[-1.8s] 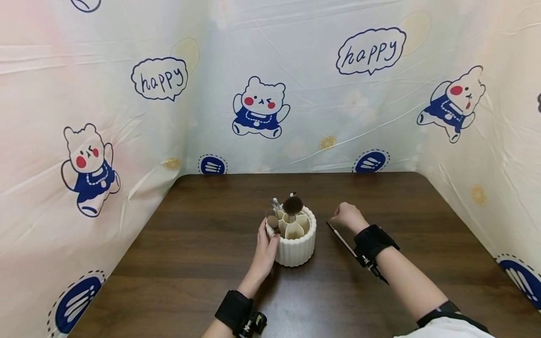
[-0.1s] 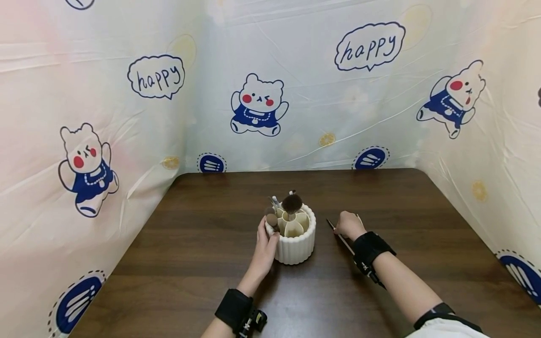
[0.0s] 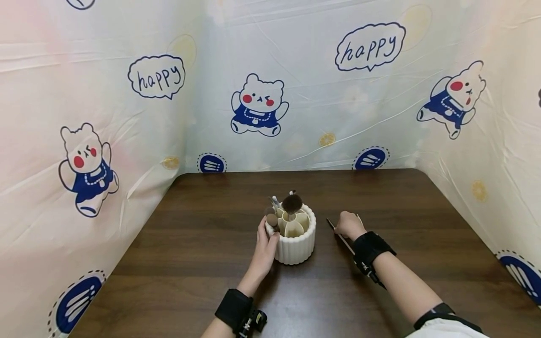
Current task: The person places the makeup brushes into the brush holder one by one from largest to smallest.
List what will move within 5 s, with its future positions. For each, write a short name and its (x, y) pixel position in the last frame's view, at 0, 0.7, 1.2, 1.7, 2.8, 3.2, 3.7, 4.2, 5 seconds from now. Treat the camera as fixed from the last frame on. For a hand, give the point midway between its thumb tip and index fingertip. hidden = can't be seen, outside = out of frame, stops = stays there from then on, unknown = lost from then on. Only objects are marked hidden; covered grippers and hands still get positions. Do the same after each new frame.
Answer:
thin beige makeup brush: (341, 237) (344, 234) (343, 218) (327, 199) (307, 212) (306, 218) (304, 218) stops
right hand: (331, 233) (334, 228) (333, 209) (318, 190) (302, 211) (300, 218) (300, 221) (300, 223) (297, 226)

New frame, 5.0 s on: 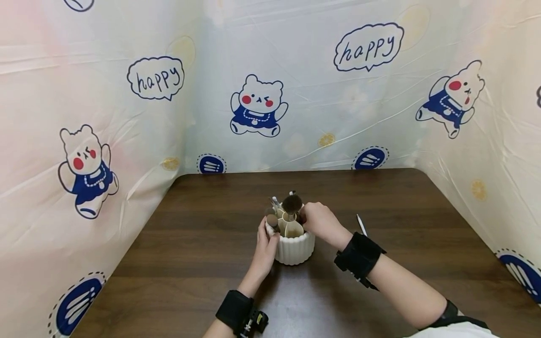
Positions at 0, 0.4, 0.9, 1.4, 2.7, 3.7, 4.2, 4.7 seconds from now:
thin beige makeup brush: (300, 218) (299, 220) (299, 219) (301, 214) (277, 199) (274, 201) stops
right hand: (296, 226) (298, 219) (306, 216) (305, 215) (301, 218) (303, 218) (312, 210) (347, 216)

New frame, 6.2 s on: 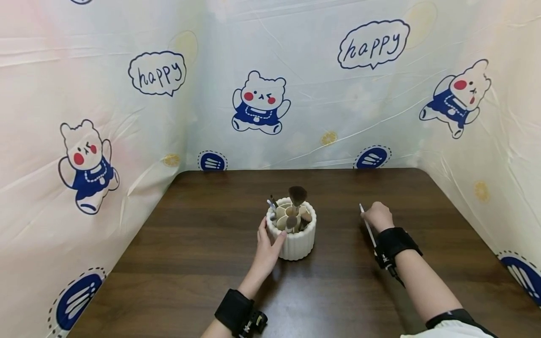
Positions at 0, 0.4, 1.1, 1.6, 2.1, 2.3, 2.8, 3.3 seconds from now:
thin lilac makeup brush: (369, 228) (349, 200) (317, 194) (311, 206) (310, 209) (309, 209) (308, 210) hidden
right hand: (358, 218) (343, 191) (310, 190) (305, 209) (303, 214) (300, 216) (298, 216) unknown

